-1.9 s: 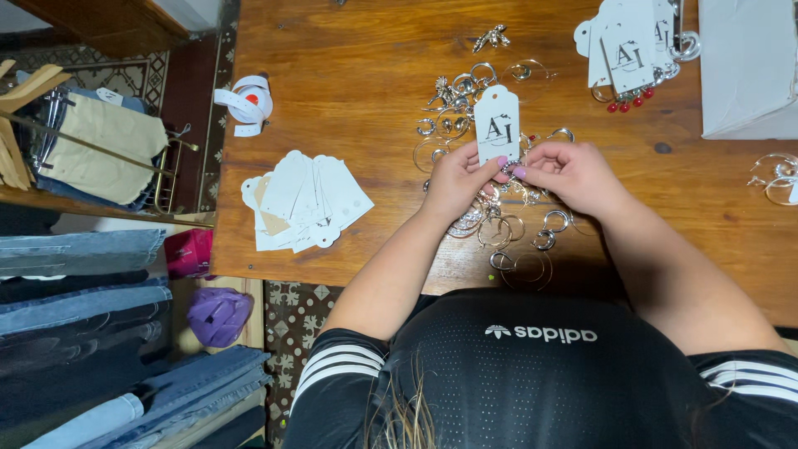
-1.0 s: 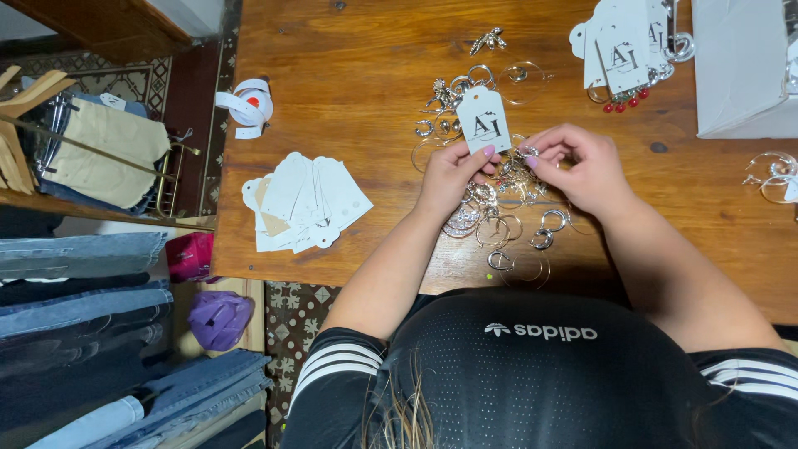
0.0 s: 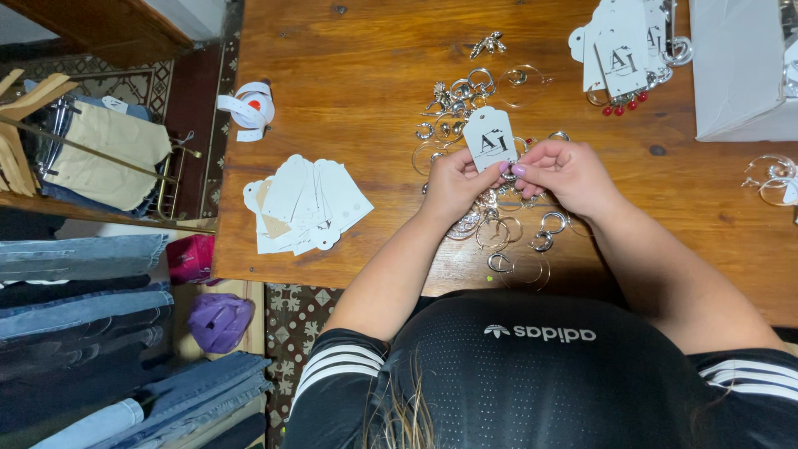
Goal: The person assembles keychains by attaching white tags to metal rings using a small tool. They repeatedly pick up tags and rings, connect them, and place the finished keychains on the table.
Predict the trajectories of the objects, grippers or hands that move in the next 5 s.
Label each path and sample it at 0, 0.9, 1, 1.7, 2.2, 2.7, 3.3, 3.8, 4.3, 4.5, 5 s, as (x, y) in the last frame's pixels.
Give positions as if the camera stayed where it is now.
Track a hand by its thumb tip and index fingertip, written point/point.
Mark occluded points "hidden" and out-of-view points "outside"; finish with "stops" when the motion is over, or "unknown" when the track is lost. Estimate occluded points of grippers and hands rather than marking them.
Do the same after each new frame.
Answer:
white tag with AI logo: (490, 140) (480, 138) (486, 140) (492, 143) (514, 124) (514, 140) (524, 141) (512, 154) (504, 146) stops
small silver hoop earring: (509, 173) (508, 165) (509, 164) (513, 166) (530, 163) (517, 178) (514, 180) (513, 187) (515, 173) stops
left hand: (506, 165)/(501, 159) (503, 164)/(495, 155) (503, 165)/(494, 156) (499, 172)/(496, 165) (495, 165)/(491, 142) (505, 171)/(494, 131) (503, 173)/(502, 138) (504, 181)/(514, 149) (504, 171)/(482, 138) (507, 174)/(509, 170) (504, 175)/(507, 176)
right hand: (515, 171)/(514, 168) (510, 173)/(518, 164) (509, 174)/(517, 163) (511, 174)/(523, 164) (531, 167)/(540, 163) (523, 172)/(524, 166) (522, 177)/(525, 164) (520, 184)/(519, 175) (525, 175)/(527, 161) (523, 173)/(525, 159) (518, 175)/(517, 161)

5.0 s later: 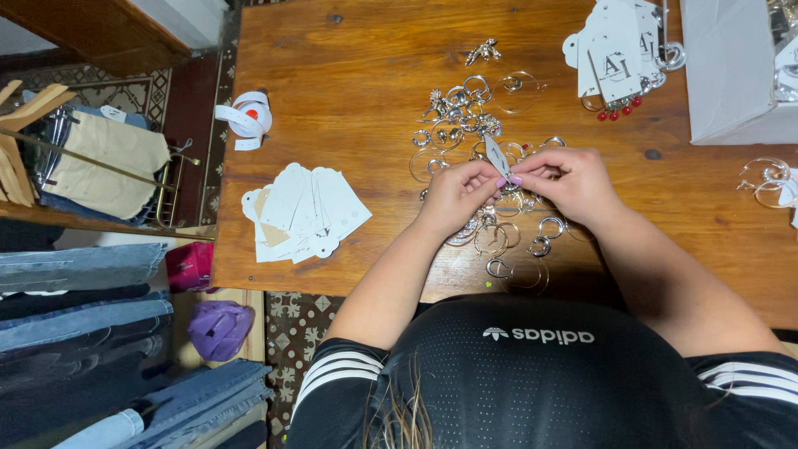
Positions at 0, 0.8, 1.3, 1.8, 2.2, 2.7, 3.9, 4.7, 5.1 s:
white tag with AI logo: (496, 155) (503, 146) (461, 116) (393, 101) (386, 101) (385, 97) (401, 100) stops
small silver hoop earring: (510, 183) (509, 179) (484, 148) (435, 114) (426, 116) (428, 116) (441, 121) stops
tangled bunch of metal hoops: (500, 208) (500, 208) (500, 208) (500, 208) (482, 187) (476, 193) (493, 189) stops
left hand: (500, 181)/(503, 182) (488, 173)/(489, 174) (459, 148)/(460, 150) (408, 128)/(410, 133) (398, 127)/(402, 132) (398, 126)/(402, 131) (412, 128)/(413, 140) (414, 128)/(417, 134) (412, 127)/(414, 132)
right hand: (514, 181)/(513, 167) (513, 180)/(511, 179) (564, 130)/(566, 124) (543, 175)/(540, 159) (512, 193)/(507, 183) (526, 174)/(518, 162) (545, 176)/(526, 167) (497, 251)/(491, 226) (529, 249)/(523, 218)

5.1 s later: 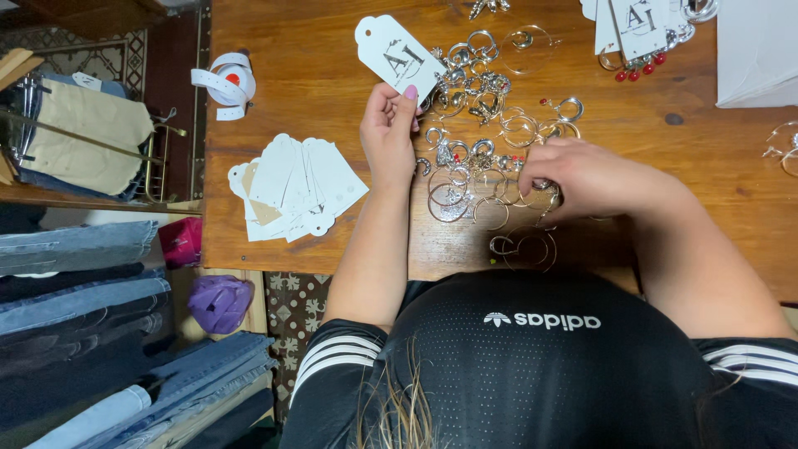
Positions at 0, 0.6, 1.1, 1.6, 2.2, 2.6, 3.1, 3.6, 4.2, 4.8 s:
white tag with AI logo: (399, 57) (370, 55) (367, 56) (372, 56) (370, 55) (371, 55) (369, 52) (370, 53) (370, 53) (331, 36)
small silver hoop earring: (443, 82) (416, 76) (413, 77) (416, 75) (415, 77) (417, 78) (415, 75) (417, 76) (416, 76) (374, 67)
silver ring hoop: (569, 109) hidden hidden (572, 105) (551, 126) (550, 139) (557, 116) (562, 105) (548, 117) (530, 126)
left hand: (410, 90)/(412, 95) (385, 85)/(389, 91) (381, 87)/(382, 102) (385, 85)/(384, 103) (383, 85)/(384, 100) (384, 86)/(383, 102) (382, 84)/(379, 104) (384, 83)/(383, 104) (384, 84)/(380, 105) (345, 69)/(344, 87)
right hand: (536, 223)/(530, 189) (523, 163)/(523, 129) (557, 116)/(550, 107) (574, 119)/(581, 95) (559, 136)/(557, 135) (551, 153)/(560, 144) (566, 112)/(576, 111) (574, 104)/(579, 102) (564, 122)/(564, 110) (546, 121)/(547, 108)

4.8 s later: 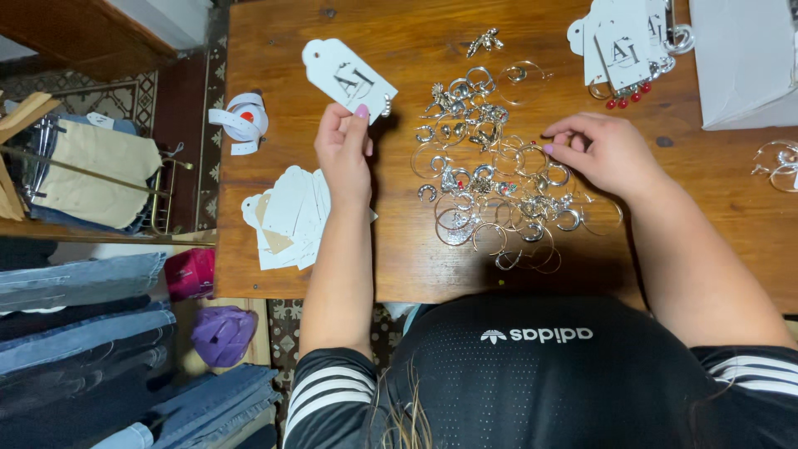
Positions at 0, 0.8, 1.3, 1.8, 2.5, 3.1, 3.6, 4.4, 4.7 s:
white tag with AI logo: (348, 80) (367, 79) (361, 78) (368, 81) (368, 84) (369, 86) (373, 86) stops
small silver hoop earring: (387, 106) (397, 106) (392, 104) (395, 108) (396, 110) (397, 111) (400, 110) (403, 110) (408, 113)
tangled bunch of metal hoops: (499, 176) (499, 176) (492, 179) (494, 187) (524, 178) (520, 172) (511, 177) (513, 176) (518, 171)
left hand: (361, 108)/(359, 124) (373, 109)/(376, 115) (369, 106)/(371, 120) (373, 109)/(372, 125) (373, 111)/(372, 127) (374, 112)/(373, 127) (377, 111)/(376, 126) stops
right hand: (547, 149)/(547, 137) (521, 133)/(516, 121) (472, 157)/(462, 130) (452, 199)/(438, 180) (531, 117)/(532, 112) (519, 103)/(513, 100) (505, 152)/(503, 137) (543, 217)/(530, 202) (583, 176)/(576, 158)

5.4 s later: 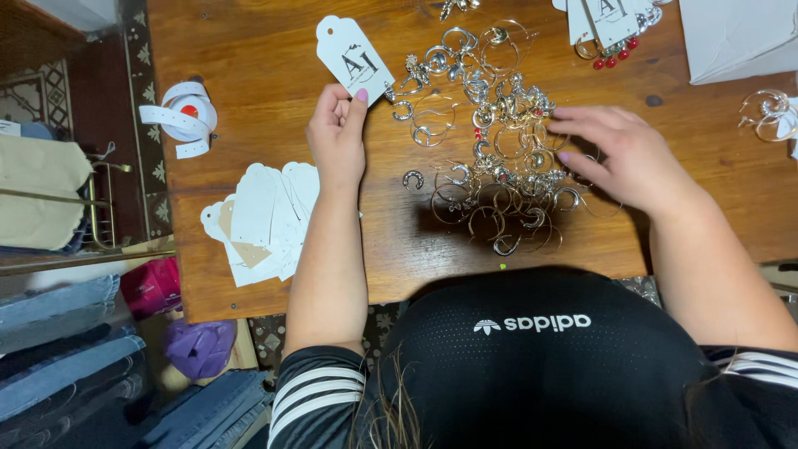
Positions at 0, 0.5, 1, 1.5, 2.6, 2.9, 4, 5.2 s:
tangled bunch of metal hoops: (511, 146) (510, 146) (507, 149) (504, 150) (500, 140) (504, 140) (502, 138) (493, 139)
right hand: (562, 156)/(551, 127) (544, 138)/(549, 124) (509, 172)/(504, 119) (503, 175)/(514, 101) (518, 182)/(516, 122) (601, 132)/(601, 108) (541, 180)/(538, 166) (760, 108)/(769, 98)

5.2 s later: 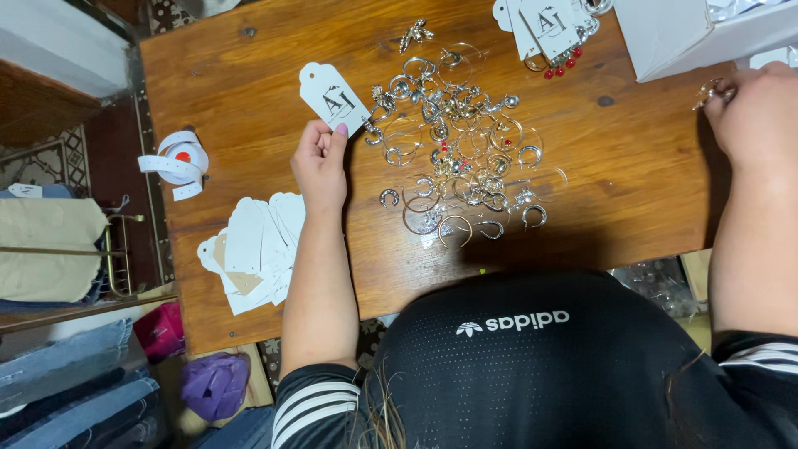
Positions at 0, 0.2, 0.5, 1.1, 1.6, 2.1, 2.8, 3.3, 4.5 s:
white tag with AI logo: (333, 100) (329, 99) (332, 98) (330, 98) (347, 100) (394, 121) (410, 122) (447, 145) (438, 128)
small silver hoop earring: (369, 126) (366, 124) (368, 124) (367, 124) (381, 132) (429, 150) (436, 163) (453, 190) hidden
small silver hoop earring: hidden hidden (608, 116) (539, 124) (515, 121) (481, 148) (469, 148) hidden (444, 165)
thin hoop with white label: (716, 117) (716, 117) (635, 153) hidden hidden (629, 152) stops
left hand: (341, 128)/(335, 147) (338, 127)/(332, 148) (340, 126)/(334, 146) (339, 125)/(335, 146) (353, 130)/(353, 143) (401, 149)/(401, 156) (407, 150)/(412, 153) (434, 173)/(436, 168) (435, 170)/(436, 160)
right hand: (716, 96)/(723, 85) (733, 101)/(723, 90) (619, 135)/(610, 118) (542, 136)/(543, 120) (519, 123)/(516, 125) (482, 152)/(468, 139) (467, 158)/(464, 154) (457, 169)/(449, 169) (451, 171)/(447, 153)

